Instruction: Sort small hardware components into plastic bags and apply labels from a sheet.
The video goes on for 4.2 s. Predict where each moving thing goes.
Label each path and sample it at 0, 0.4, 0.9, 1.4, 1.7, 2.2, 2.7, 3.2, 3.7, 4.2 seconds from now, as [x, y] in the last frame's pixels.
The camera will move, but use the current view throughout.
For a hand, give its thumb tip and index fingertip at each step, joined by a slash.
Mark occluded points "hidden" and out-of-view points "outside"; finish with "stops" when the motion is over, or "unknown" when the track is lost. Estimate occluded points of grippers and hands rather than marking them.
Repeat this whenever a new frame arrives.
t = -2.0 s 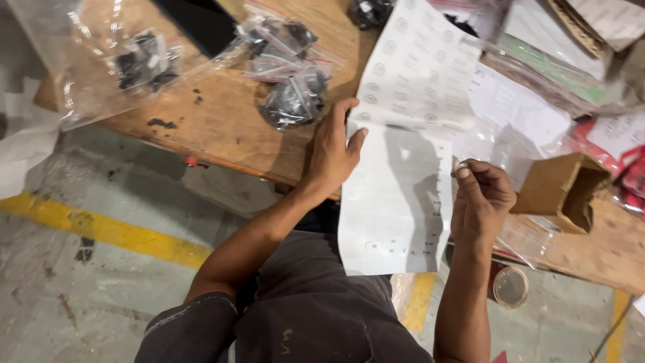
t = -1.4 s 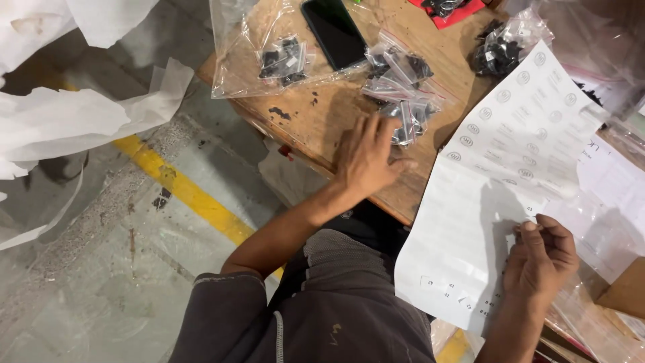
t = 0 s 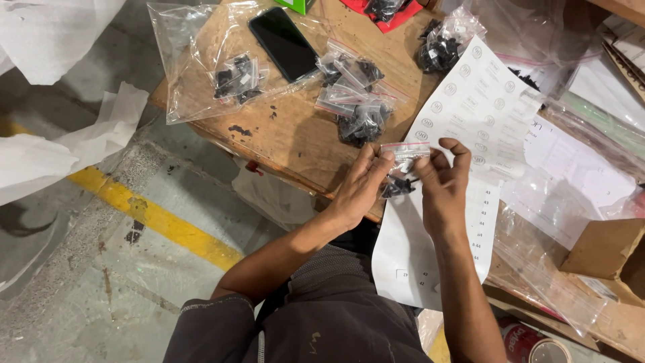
white label sheet: [461, 173] [461, 173] [461, 173] [461, 173] [461, 173] [472, 157] [465, 154] [463, 154] [462, 153] [465, 144]
small zip bag of black parts: [402, 169] [406, 175] [345, 99] [254, 67] [259, 71] stops
left hand: [385, 154]/[393, 158] [393, 161]/[401, 162] [321, 100]/[329, 93] [263, 69]/[248, 54] [376, 169]/[372, 150] [420, 143]/[414, 121] [421, 143]/[413, 122] [421, 146]/[412, 122] [417, 143]/[407, 120] [415, 141]/[406, 119]
right hand: [418, 159]/[441, 141] [425, 156]/[436, 140] [443, 159]/[458, 144] [426, 164]/[433, 149] [532, 194]/[542, 188] [482, 271]/[512, 257] [493, 250]/[503, 232] [490, 237]/[493, 218] [489, 238]/[491, 224] [496, 237]/[499, 227]

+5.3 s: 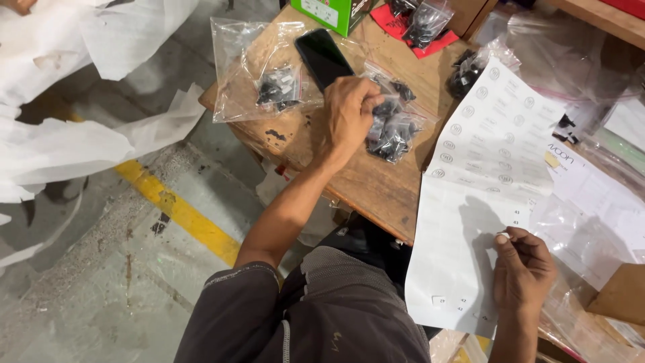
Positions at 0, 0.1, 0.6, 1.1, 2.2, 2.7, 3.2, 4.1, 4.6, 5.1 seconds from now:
white label sheet: [484, 192] [484, 192] [484, 192] [484, 192] [484, 192] [484, 192] [484, 192] [488, 170] [486, 165] [479, 163]
small zip bag of black parts: [381, 109] [381, 109] [388, 98] [373, 104] [438, 171] [382, 126] [285, 78] stops
tiny white number sticker: [503, 235] [501, 235] [505, 233] [503, 232] [452, 163] hidden hidden hidden hidden hidden
left hand: [377, 98]/[374, 92] [381, 89]/[381, 87] [390, 87]/[388, 63] [351, 129]/[356, 118] [431, 158]/[448, 156] [370, 123]/[380, 113] [291, 72]/[292, 68] [444, 229]/[452, 199] [417, 262]/[406, 247] [413, 263]/[397, 247]
right hand: [504, 240]/[514, 231] [503, 239]/[513, 231] [505, 238]/[515, 230] [505, 235]/[513, 229] [460, 163]/[477, 155] [486, 165]/[491, 156] [459, 169]/[470, 159] [501, 277]/[531, 261] [512, 301]/[552, 291] [509, 304]/[519, 283]

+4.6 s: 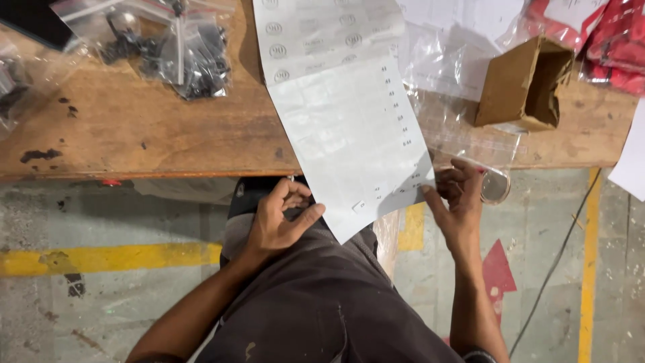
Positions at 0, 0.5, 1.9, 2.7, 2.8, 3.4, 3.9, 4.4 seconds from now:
white label sheet: [333, 73] [323, 77] [305, 65] [303, 114] stops
small zip bag of black parts: [176, 52] [176, 52] [176, 52] [194, 54] [170, 45] [265, 107] [272, 111] [106, 70]
tiny white number sticker: [415, 176] [415, 176] [438, 173] [387, 154] [386, 151] [269, 108] hidden hidden
left hand: [321, 211]/[307, 196] [320, 212]/[296, 206] [309, 199]/[290, 189] [184, 63]/[172, 54] [153, 49]/[148, 45] [249, 100]/[264, 88] [253, 106]/[269, 89] [96, 73]/[107, 59]
right hand: [425, 188]/[454, 160] [421, 197]/[423, 172] [445, 177]/[448, 168] [397, 153]/[397, 143] [395, 150]/[394, 145] [274, 112]/[269, 101] [275, 107]/[292, 61] [332, 76]/[339, 56]

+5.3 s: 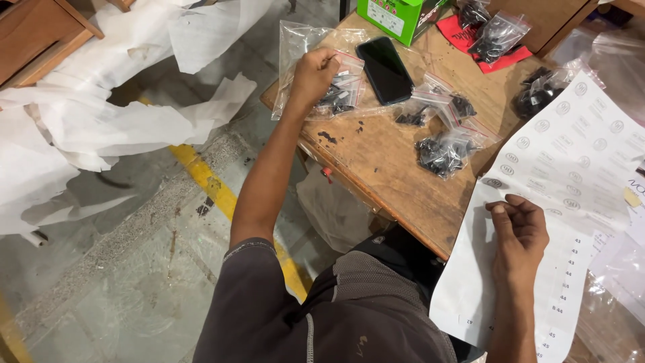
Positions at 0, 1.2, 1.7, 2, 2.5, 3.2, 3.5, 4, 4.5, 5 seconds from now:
white label sheet: [549, 207] [553, 199] [554, 205] [555, 205] [562, 196] [551, 211] stops
small zip bag of black parts: [418, 109] [418, 109] [418, 109] [418, 109] [418, 109] [418, 109] [425, 113] [466, 192] [476, 202] [463, 186]
tiny white number sticker: hidden hidden [505, 338] [509, 340] [565, 352] [547, 300] [546, 300] [484, 214] [482, 199] hidden
left hand: [339, 59]/[340, 61] [446, 294]/[449, 261] [445, 295]/[453, 265] [444, 295]/[450, 263] [443, 286]/[450, 255] [435, 155]/[434, 132] [424, 104]/[421, 95] [459, 180]/[460, 182] [467, 196]/[464, 198] [454, 179]/[453, 183]
right hand: [499, 210]/[508, 200] [521, 345]/[563, 329] [515, 350]/[523, 337] [518, 353]/[524, 347] [567, 361]/[583, 359] [557, 306]/[563, 301] [554, 307]/[559, 303] [491, 220]/[494, 210] [484, 202]/[513, 199] [511, 206]/[535, 194]

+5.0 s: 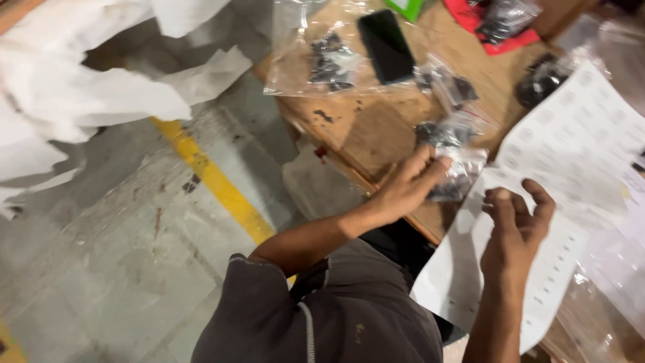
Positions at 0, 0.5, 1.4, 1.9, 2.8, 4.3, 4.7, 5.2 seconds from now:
white label sheet: [549, 197] [549, 197] [557, 194] [558, 191] [547, 195] [567, 202] stops
small zip bag of black parts: [456, 173] [345, 42] [339, 63] stops
small zip bag of black parts: [443, 86] [443, 86] [443, 86] [443, 86] [443, 86] [443, 86] [448, 90] [484, 150]
tiny white number sticker: hidden hidden [536, 285] [536, 285] [536, 291] [545, 290] [545, 292] [521, 241]
left hand: [447, 166]/[445, 170] [342, 28]/[337, 34] [440, 257]/[436, 252] [438, 268]/[423, 257] [428, 275]/[422, 257] [441, 126]/[440, 95] [436, 99]/[444, 97] [485, 144]/[483, 131]
right hand: [501, 194]/[525, 183] [492, 205]/[504, 196] [560, 330]/[566, 327] [529, 328]/[558, 327] [533, 296]/[536, 282] [554, 296]/[561, 290] [553, 300]/[560, 294] [528, 251]/[534, 240]

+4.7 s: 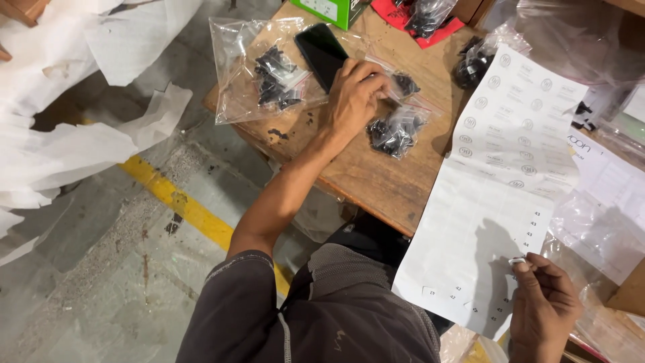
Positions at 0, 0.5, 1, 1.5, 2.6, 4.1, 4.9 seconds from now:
white label sheet: [504, 184] [504, 184] [504, 184] [504, 184] [504, 184] [518, 164] [506, 165]
small zip bag of black parts: [386, 81] [424, 135] [445, 166] [442, 173] [274, 43] [300, 73] [300, 73]
tiny white number sticker: [518, 260] [481, 216] [445, 167] hidden hidden hidden hidden
left hand: [377, 91]/[383, 88] [422, 129]/[420, 117] [437, 158]/[435, 147] [435, 157]/[435, 146] [281, 41]/[250, 29] [409, 245]/[405, 236] [408, 246]/[402, 236]
right hand: [525, 267]/[530, 260] [486, 225]/[490, 214] [445, 171]/[451, 167] [455, 166]/[475, 153] [450, 176]/[460, 167] [508, 310]/[523, 301] [500, 323]/[517, 311]

